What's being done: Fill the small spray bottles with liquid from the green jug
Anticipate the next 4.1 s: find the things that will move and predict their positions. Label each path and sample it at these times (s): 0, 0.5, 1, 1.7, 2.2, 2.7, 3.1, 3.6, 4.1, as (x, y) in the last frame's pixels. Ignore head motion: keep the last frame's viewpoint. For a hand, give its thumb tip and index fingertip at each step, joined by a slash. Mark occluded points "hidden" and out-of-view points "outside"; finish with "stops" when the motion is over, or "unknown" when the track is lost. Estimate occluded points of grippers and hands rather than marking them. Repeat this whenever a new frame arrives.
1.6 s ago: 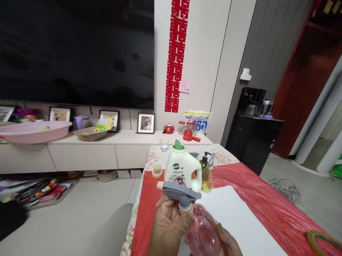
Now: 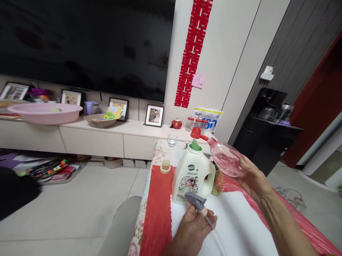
clear pink spray bottle: (227, 158) (220, 151) (219, 148) (219, 145) (218, 144) (218, 143) (217, 141) stops
right hand: (238, 158)/(229, 149) (228, 149)/(225, 142) (225, 146)/(223, 136) (223, 144)/(221, 133) (222, 142)/(219, 132) (221, 141)/(218, 130) (221, 140)/(218, 129) (219, 139)/(217, 127) (218, 139)/(216, 126)

